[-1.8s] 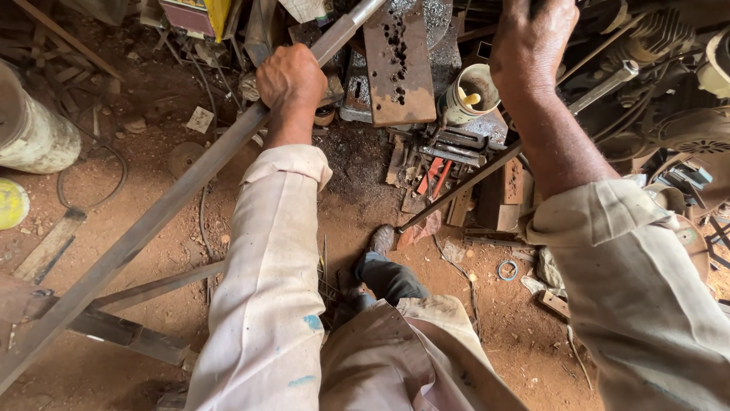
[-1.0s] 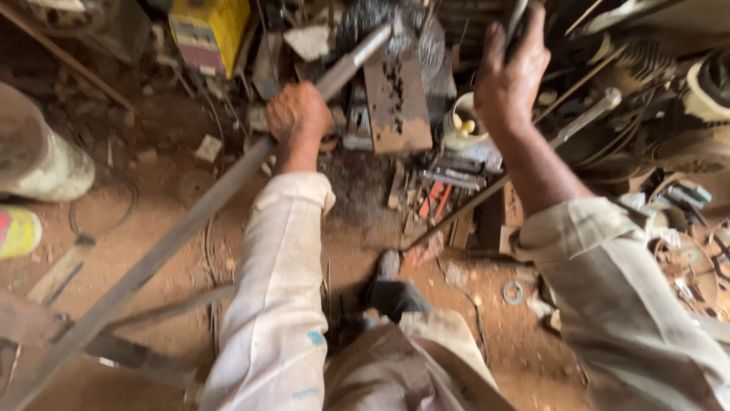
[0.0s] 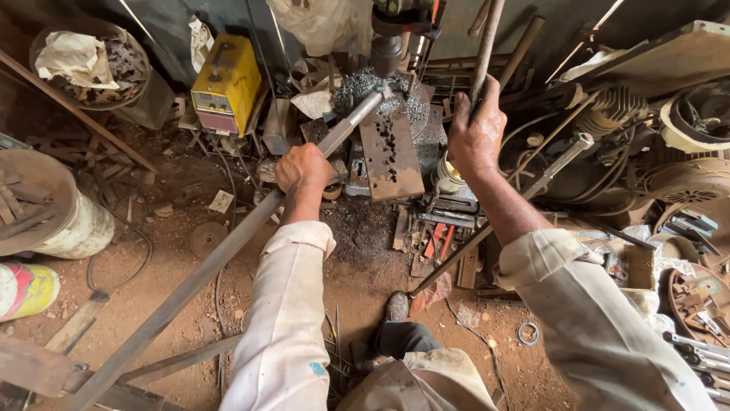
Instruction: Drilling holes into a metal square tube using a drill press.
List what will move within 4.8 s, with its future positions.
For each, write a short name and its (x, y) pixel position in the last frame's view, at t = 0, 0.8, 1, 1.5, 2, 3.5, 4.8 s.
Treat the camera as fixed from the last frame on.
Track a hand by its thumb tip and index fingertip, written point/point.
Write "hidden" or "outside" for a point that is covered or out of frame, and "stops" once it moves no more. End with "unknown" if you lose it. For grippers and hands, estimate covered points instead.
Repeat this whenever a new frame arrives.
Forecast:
square metal tube: (222, 253) (220, 254) (238, 244) (238, 240) (229, 249) stops
drill press feed handle: (488, 40) outside outside outside outside outside outside
brown block with drilled holes: (390, 153) (390, 153) (390, 153) (390, 153) (390, 153) (390, 153) (418, 166)
left hand: (316, 159)/(312, 161) (312, 161)/(309, 161) (313, 163)/(310, 165) (318, 164)/(311, 165) (313, 163)/(310, 167) (310, 166)/(306, 167) (321, 176)/(308, 171)
right hand: (463, 92)/(477, 75) (455, 89)/(457, 84) (452, 92)/(452, 86) (446, 104)/(456, 95) outside/(525, 4) outside (430, 190)/(427, 193)

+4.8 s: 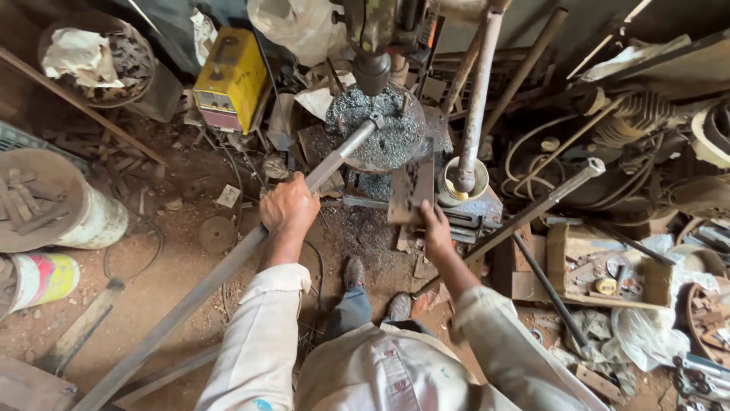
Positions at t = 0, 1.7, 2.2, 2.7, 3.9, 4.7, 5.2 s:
square metal tube: (222, 272) hidden outside outside outside hidden hidden
square metal tube: (508, 228) (508, 228) (508, 228) (508, 228) hidden hidden (558, 162)
brown block with drilled holes: (412, 185) (501, 193) stops
right hand: (426, 204)/(426, 204) (451, 368)/(450, 332) outside outside outside outside unknown

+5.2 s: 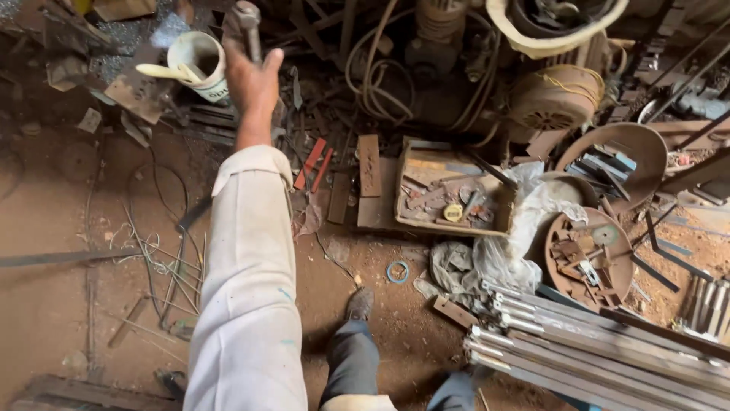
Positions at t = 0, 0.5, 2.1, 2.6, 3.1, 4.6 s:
square metal tube: (255, 55) (213, 157) (532, 354) (627, 350) (635, 349) hidden
left hand: (278, 58)/(236, 42) (207, 119)/(202, 121) (363, 224)/(365, 230) (460, 251)/(451, 253) (518, 268)/(494, 261) outside

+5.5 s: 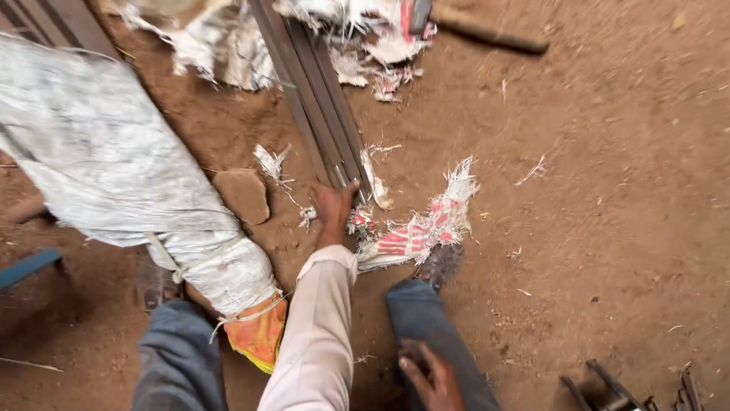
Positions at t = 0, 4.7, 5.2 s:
bunch of square metal tubes: (302, 80) outside outside
right hand: (407, 356)/(406, 342) outside outside

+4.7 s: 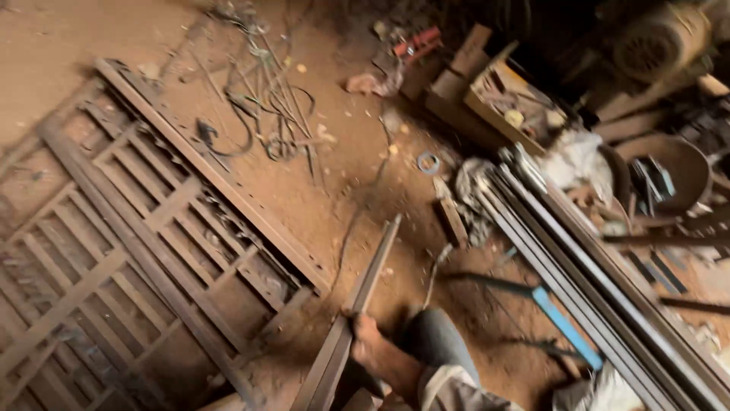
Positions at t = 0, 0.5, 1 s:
bunch of square metal tubes: (335, 352) (289, 190) (287, 97)
right hand: (344, 312)/(344, 312) (313, 144)/(306, 145) (334, 87)/(330, 90)

